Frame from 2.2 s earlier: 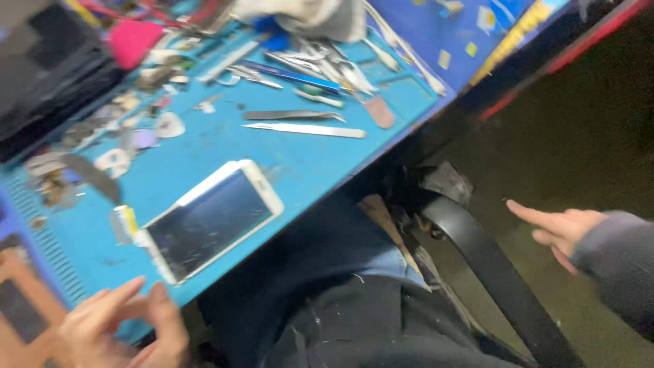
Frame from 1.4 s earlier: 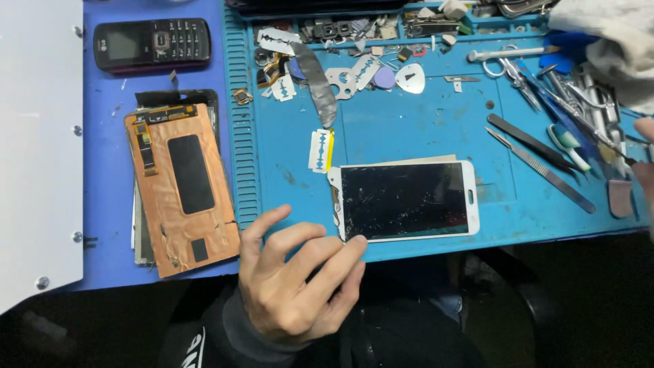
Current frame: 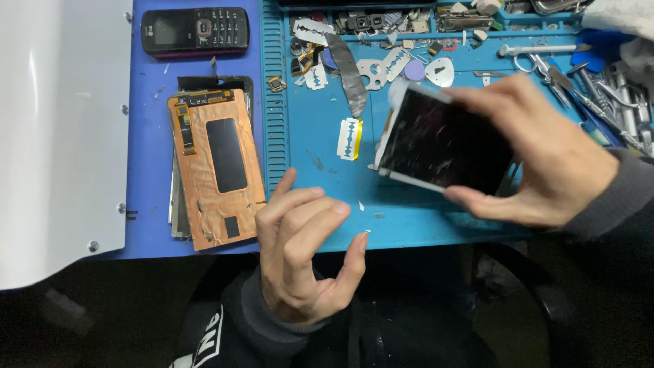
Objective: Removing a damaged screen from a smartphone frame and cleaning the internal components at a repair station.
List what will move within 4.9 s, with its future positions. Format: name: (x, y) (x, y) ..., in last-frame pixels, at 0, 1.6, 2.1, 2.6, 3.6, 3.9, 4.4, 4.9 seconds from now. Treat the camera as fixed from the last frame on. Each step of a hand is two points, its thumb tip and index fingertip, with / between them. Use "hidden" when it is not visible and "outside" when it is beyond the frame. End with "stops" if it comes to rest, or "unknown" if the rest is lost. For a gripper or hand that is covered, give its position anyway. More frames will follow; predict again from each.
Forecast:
cracked white phone screen: (450, 143) (256, 209) (246, 206) (253, 214) (253, 222) (241, 215) (247, 216) (250, 217)
white cleaning cloth: (621, 17) (621, 17) (633, 58) (650, 113) (459, 43) (466, 75) (475, 123) (517, 63)
razor blade with yellow edge: (349, 139) (349, 139) (349, 139) (349, 139) (349, 139) (349, 139) (410, 77) (463, 4)
left hand: (363, 234)/(338, 216) (155, 199)/(316, 147) (152, 187)/(294, 145) (159, 195)/(300, 156) (156, 216)/(297, 169) (134, 193)/(290, 143) (144, 193)/(305, 149) (161, 194)/(303, 155)
right hand: (462, 196)/(454, 93) outside unknown

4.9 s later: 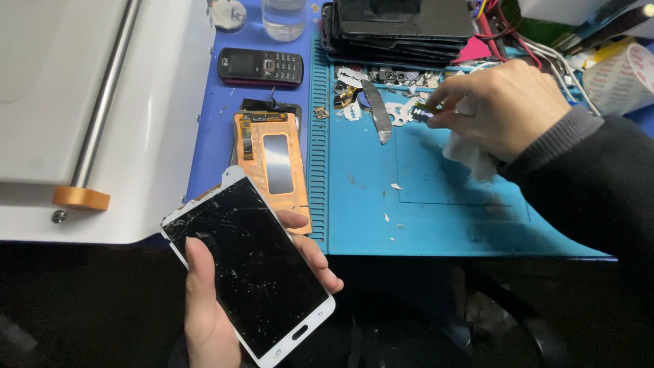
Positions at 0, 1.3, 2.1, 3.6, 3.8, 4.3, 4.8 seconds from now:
cracked white phone screen: (248, 266) (258, 251) (257, 248) (249, 260) (245, 265) (275, 268) (301, 273)
white cleaning cloth: (470, 151) (528, 208) (453, 186) (418, 196) (491, 232) (618, 276) outside
razor blade with yellow edge: (424, 111) (407, 106) stops
left hand: (191, 241)/(303, 217) (204, 230)/(307, 208) (205, 225)/(310, 205) (191, 253)/(293, 211) (189, 260)/(294, 209) (239, 267)/(318, 224) (259, 266)/(338, 232)
right hand: (440, 120)/(438, 105) (571, 220)/(535, 192) (453, 204)/(470, 161) (466, 188)/(413, 189) (450, 172)/(409, 175) (524, 205)/(520, 207) (594, 216)/(557, 218)

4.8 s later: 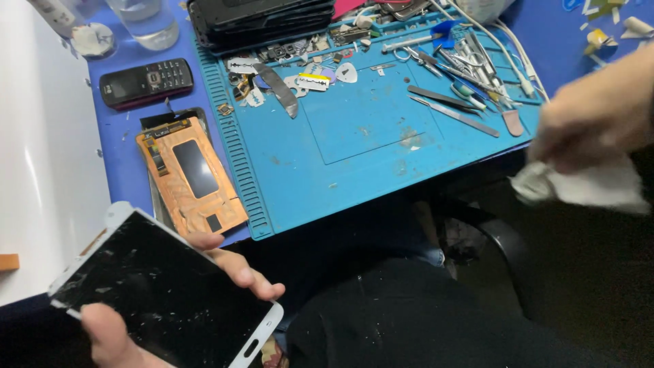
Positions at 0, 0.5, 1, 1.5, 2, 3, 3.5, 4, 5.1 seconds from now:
cracked white phone screen: (167, 294) (191, 289) (187, 296) (177, 299) (178, 297) (170, 309) (240, 254) (294, 212) (265, 207)
white cleaning cloth: (582, 186) (509, 131) (437, 147) (445, 145) (447, 154) (466, 144) (606, 243) hidden (393, 140)
left hand: (89, 309)/(216, 234) (139, 294)/(238, 235) (143, 300)/(234, 241) (130, 309)/(223, 245) (127, 306)/(223, 244) (123, 326)/(217, 249) unknown
right hand: (490, 137)/(464, 148) (489, 131)/(510, 126) (418, 152)/(419, 147) (427, 144)/(413, 134) (430, 153)/(417, 150) (450, 153)/(442, 134) (587, 230)/(584, 223) (547, 234)/(553, 240) (396, 142)/(379, 126)

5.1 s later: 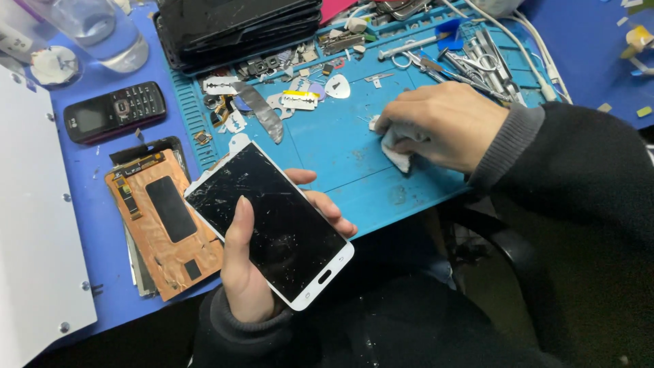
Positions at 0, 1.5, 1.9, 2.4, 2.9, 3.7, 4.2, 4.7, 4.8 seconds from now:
cracked white phone screen: (270, 223) (259, 240) (268, 236) (268, 248) (273, 247) (261, 249) (275, 233) (296, 210) (286, 207)
white cleaning cloth: (399, 145) (562, 262) (344, 140) (435, 144) (439, 118) (535, 205) (474, 192) (414, 169) (405, 170)
black curved tweezers: (424, 96) (424, 96) (411, 100) (390, 106) (393, 113) (401, 137) stops
silver scalpel: (429, 109) (429, 109) (411, 113) (390, 119) hidden hidden hidden hidden hidden
left hand: (242, 200)/(308, 172) (227, 219)/(294, 184) (232, 217)/(296, 181) (234, 231)/(292, 191) (240, 230)/(297, 192) (224, 229)/(285, 191) (265, 208)/(310, 182) (307, 189)/(319, 157) (303, 187)/(308, 156)
right hand: (402, 147)/(384, 131) (462, 188)/(442, 189) (348, 131)/(328, 129) (415, 113)/(418, 85) (427, 83)/(449, 67) (565, 194)/(534, 219) (482, 219)/(465, 197) (434, 201)/(405, 146) (408, 234)/(397, 145)

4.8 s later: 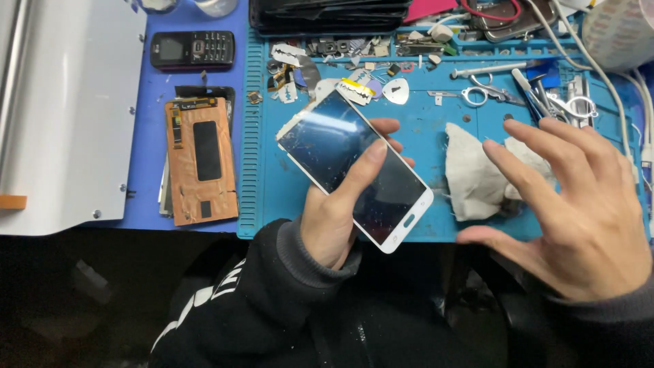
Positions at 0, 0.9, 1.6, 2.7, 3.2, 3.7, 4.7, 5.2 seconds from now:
cracked white phone screen: (355, 169) (339, 171) (343, 172) (346, 174) (347, 177) (349, 176) (354, 176) (385, 197)
left hand: (381, 153)/(391, 126) (321, 139)/(364, 130) (355, 147)/(378, 137) (365, 153)/(379, 140) (369, 156)/(380, 141) (370, 156)/(382, 143) (371, 153)/(387, 141) (339, 155)/(433, 175)
right hand: (461, 239)/(486, 145) (441, 181)/(414, 197) (413, 203)/(414, 208) (413, 202)/(417, 212) (414, 205)/(417, 213) (410, 209)/(420, 215) (408, 225)/(418, 218) (439, 141)/(430, 145)

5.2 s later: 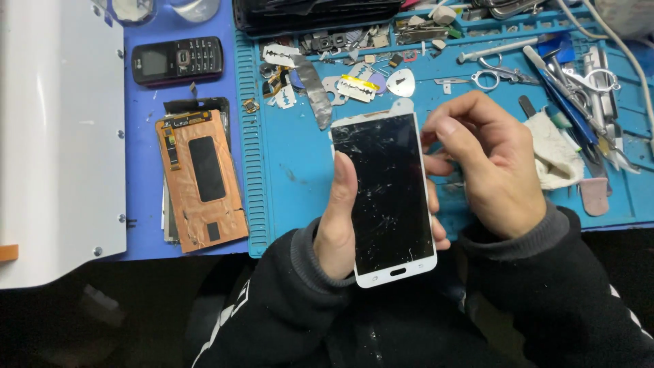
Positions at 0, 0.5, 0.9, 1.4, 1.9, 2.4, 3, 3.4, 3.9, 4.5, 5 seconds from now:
cracked white phone screen: (384, 196) (393, 205) (395, 207) (398, 211) (402, 211) (401, 210) (400, 210) (400, 211) (405, 211) (402, 210) (396, 210)
left hand: (329, 155)/(438, 165) (319, 154)/(438, 185) (330, 154)/(440, 175) (351, 158)/(443, 186) (364, 157)/(449, 187) (360, 154)/(452, 184) (360, 152)/(453, 189) (359, 151)/(452, 190) (368, 153)/(458, 194) (334, 148)/(452, 187) (328, 144)/(447, 168)
right hand: (442, 127)/(433, 131) (429, 144)/(435, 134) (432, 131)/(441, 137) (432, 133)/(441, 142) (438, 131)/(446, 142) (438, 139)/(447, 119) (444, 139)/(451, 116) (450, 125)/(445, 128) (461, 121)/(451, 126) (445, 124)/(446, 129) (437, 127)/(439, 131)

